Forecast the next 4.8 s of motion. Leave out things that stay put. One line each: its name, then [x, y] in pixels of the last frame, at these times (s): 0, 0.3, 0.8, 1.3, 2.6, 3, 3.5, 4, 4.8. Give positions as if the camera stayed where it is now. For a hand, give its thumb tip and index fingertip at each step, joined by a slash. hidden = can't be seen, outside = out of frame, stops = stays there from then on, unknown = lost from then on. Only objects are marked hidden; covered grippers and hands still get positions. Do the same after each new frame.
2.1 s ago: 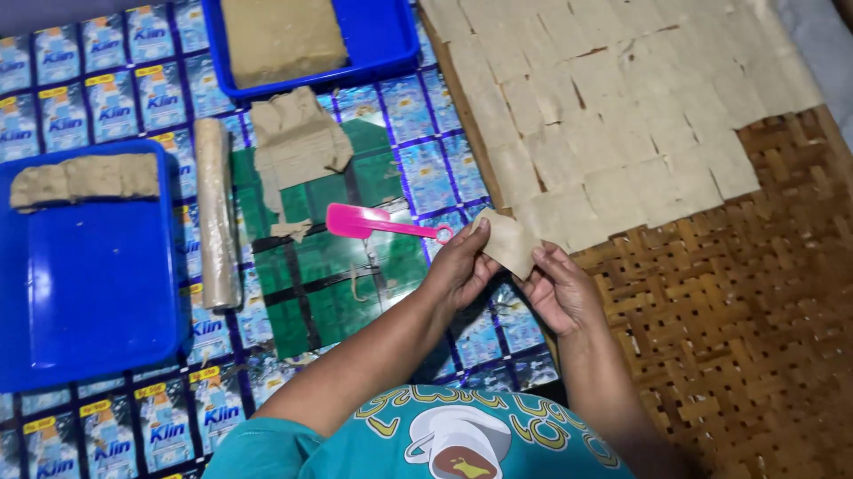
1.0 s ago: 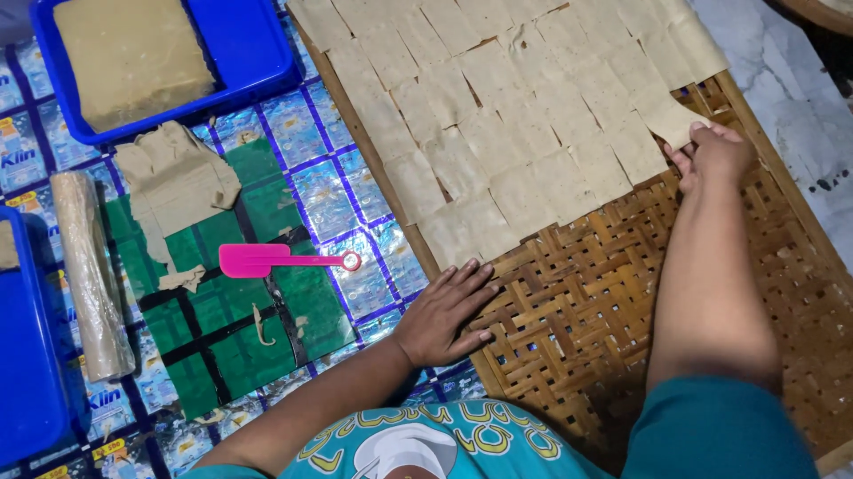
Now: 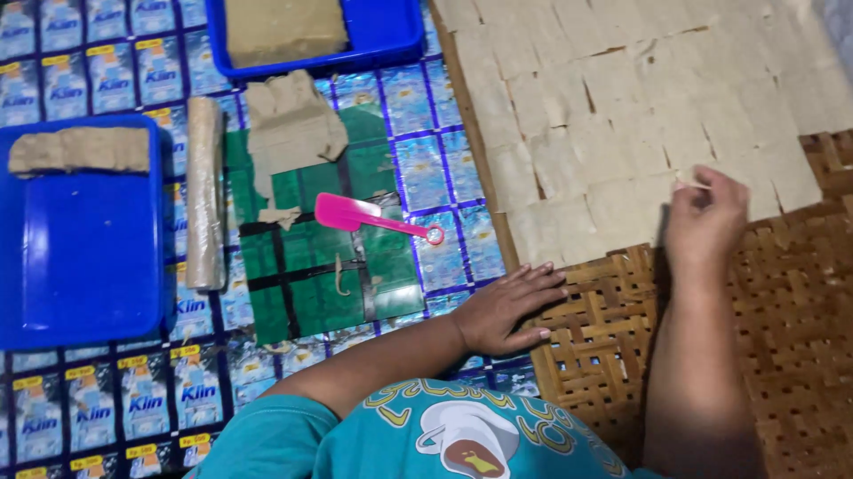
pink plastic spatula: [371, 218] [365, 219] [360, 195] [368, 145] [361, 137] stops
plastic-wrapped rolling pin: [204, 193] [204, 193] [204, 193] [204, 193] [221, 171] [247, 123] [257, 133] [247, 148] [247, 127]
partly flattened lump of dough: [292, 126] [292, 126] [292, 126] [292, 126] [292, 126] [261, 104] [268, 111] [250, 114] [250, 107]
left hand: [544, 333]/[564, 291] [426, 293]/[443, 286] [271, 245]/[272, 219] [296, 222]/[292, 198] [229, 200]/[219, 149] [237, 107]/[219, 104] [217, 120]/[198, 84] [212, 139]/[196, 118] [203, 100]/[176, 65]
right hand: [688, 193]/[696, 177] [432, 233]/[428, 219] [384, 220]/[388, 210] [382, 173]/[388, 165] [283, 120]/[288, 101] [281, 85]/[308, 90] [306, 97]/[298, 72] [294, 123]/[297, 94] [272, 82]/[274, 35]

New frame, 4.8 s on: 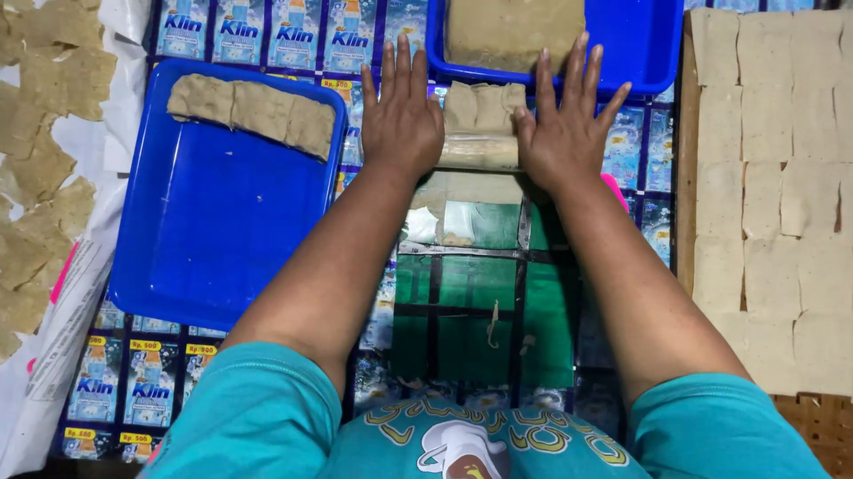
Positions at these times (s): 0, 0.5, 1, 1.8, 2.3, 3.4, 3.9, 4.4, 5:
pink plastic spatula: [617, 200] [617, 200] [617, 200] [617, 200] [617, 200] [618, 229] [554, 262] [542, 231] [547, 181]
plastic-wrapped rolling pin: [473, 152] [473, 160] [475, 179] [478, 160] [476, 169] [399, 186] [399, 185] stops
partly flattened lump of dough: [481, 126] [480, 134] [487, 122] [486, 128] [485, 133] [499, 133] stops
left hand: [429, 100]/[413, 49] [425, 114]/[414, 60] [440, 179]/[425, 134] [447, 125]/[427, 82] [445, 145]/[428, 102] [403, 257]/[365, 221] [418, 274]/[421, 243] [415, 270]/[420, 240] [415, 268]/[420, 236]
right hand: [520, 106]/[548, 50] [515, 114]/[541, 62] [512, 192]/[549, 144] [519, 130]/[557, 86] [515, 144]/[543, 94] [598, 233]/[631, 224] [550, 264]/[565, 261] [540, 237]/[554, 233] [544, 179]/[559, 179]

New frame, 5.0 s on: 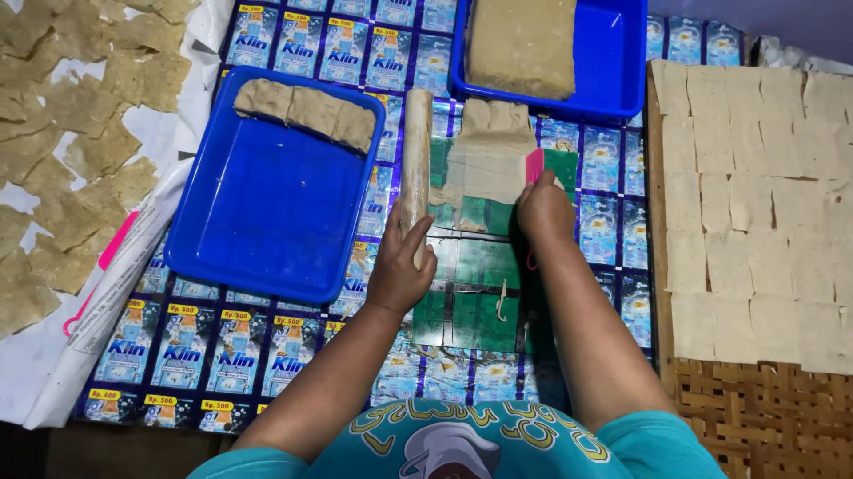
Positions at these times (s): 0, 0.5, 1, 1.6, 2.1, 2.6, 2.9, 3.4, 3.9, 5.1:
pink plastic spatula: [533, 186] [472, 227] [461, 220] [466, 180] [549, 183] [531, 196] [528, 199] [529, 198] [606, 209] [556, 156]
right hand: [530, 185]/[542, 187] [472, 230]/[482, 228] [462, 220]/[472, 219] [465, 181]/[476, 180] [551, 194]/[550, 175] [538, 206]/[531, 195] [537, 208]/[531, 202] [536, 207]/[527, 199] [593, 209]/[579, 209] [537, 162]/[537, 159]

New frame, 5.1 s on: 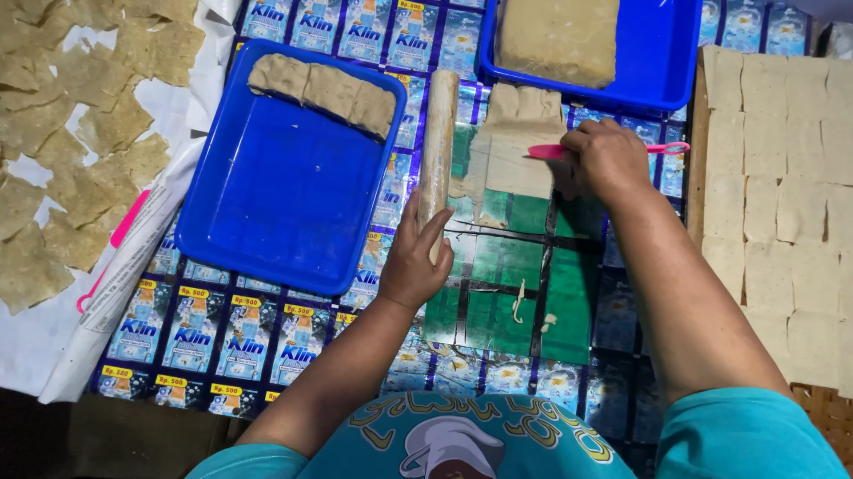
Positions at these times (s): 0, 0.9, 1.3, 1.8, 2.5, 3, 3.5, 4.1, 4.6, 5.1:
pink plastic spatula: [593, 150] [616, 212] [603, 217] [599, 212] [587, 232] [599, 203] [574, 247] [580, 252] stops
thin dough square: [517, 174] [517, 174] [517, 174] [517, 174] [517, 174] [535, 160] [500, 163] [576, 250] [745, 368] outside
left hand: [443, 239]/[454, 209] [444, 239]/[455, 208] [442, 238]/[451, 207] [442, 240]/[451, 210] [473, 230]/[481, 204] [540, 184]/[539, 174] [494, 146]/[490, 144] [551, 222]/[546, 221] [718, 352]/[709, 352] outside/[788, 453]
right hand: [571, 155]/[572, 153] [600, 211]/[591, 195] [579, 207]/[573, 200] [580, 201]/[574, 197] [564, 222]/[587, 221] [573, 190]/[590, 197] [553, 247]/[554, 250] [633, 263]/[615, 255] [794, 400]/[786, 382] outside

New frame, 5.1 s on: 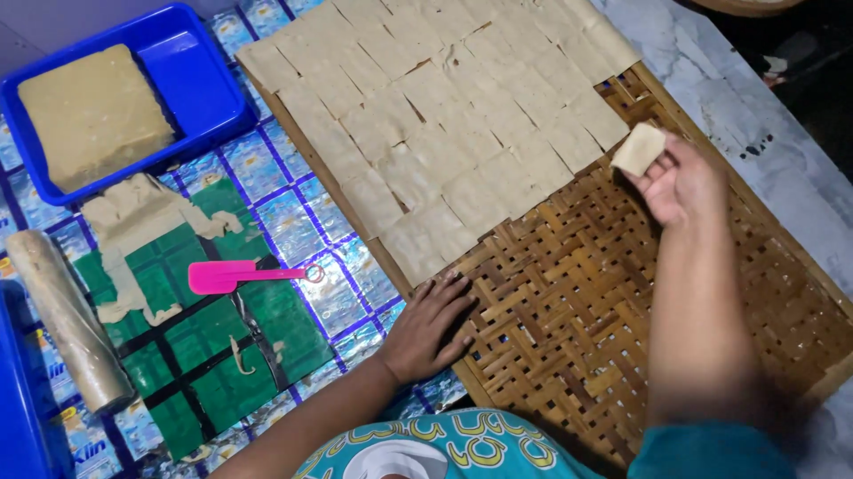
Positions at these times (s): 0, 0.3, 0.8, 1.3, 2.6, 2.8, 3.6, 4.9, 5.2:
pink plastic spatula: [247, 275] [247, 275] [247, 275] [247, 275] [247, 275] [247, 275] [247, 275] [296, 279] [321, 273]
thin dough square: [640, 149] [630, 68] [640, 96] [638, 97] [636, 85] [636, 85] [636, 85] hidden hidden
woven bamboo drying tray: [549, 206] [549, 206] [549, 206] [549, 206] [533, 190] [527, 188] [558, 176] stops
left hand: [467, 339]/[471, 296] [470, 337]/[471, 291] [472, 335]/[472, 292] [472, 335]/[472, 293] [444, 332]/[458, 312] [440, 326]/[453, 310] [373, 341]/[388, 317] [228, 388]/[211, 360] [228, 386]/[213, 360]
right hand: [674, 139]/[656, 132] [668, 72]/[663, 56] [670, 104]/[667, 91] [670, 100]/[667, 92] [693, 111]/[688, 98] [694, 110]/[687, 100] [512, 160]/[507, 166] [304, 304]/[320, 295] [313, 284]/[331, 258]

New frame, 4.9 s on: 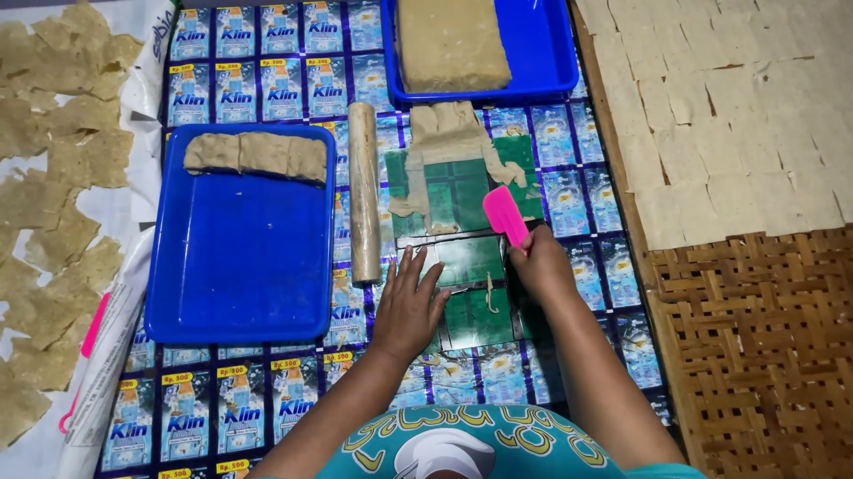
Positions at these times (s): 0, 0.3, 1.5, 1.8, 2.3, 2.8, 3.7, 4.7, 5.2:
pink plastic spatula: [514, 229] [530, 233] [435, 190] [482, 175] [556, 173] [568, 192] [568, 192] [568, 192] hidden
plastic-wrapped rolling pin: [364, 192] [364, 192] [364, 192] [364, 192] [364, 192] [364, 192] [364, 192] [387, 184] [436, 132]
left hand: [450, 292]/[441, 264] [449, 290]/[441, 265] [447, 283]/[437, 258] [437, 267]/[439, 243] [413, 126]/[400, 113] [427, 119]/[411, 108] [426, 135]/[418, 117] [383, 214]/[379, 167] [429, 145]/[420, 120]
right hand: [513, 252]/[526, 251] [524, 239]/[540, 224] [453, 207]/[432, 190] [486, 193]/[481, 183] [539, 171]/[547, 155] [461, 118]/[470, 114] [465, 137]/[468, 129] [484, 116]/[489, 128] [481, 94]/[498, 108]

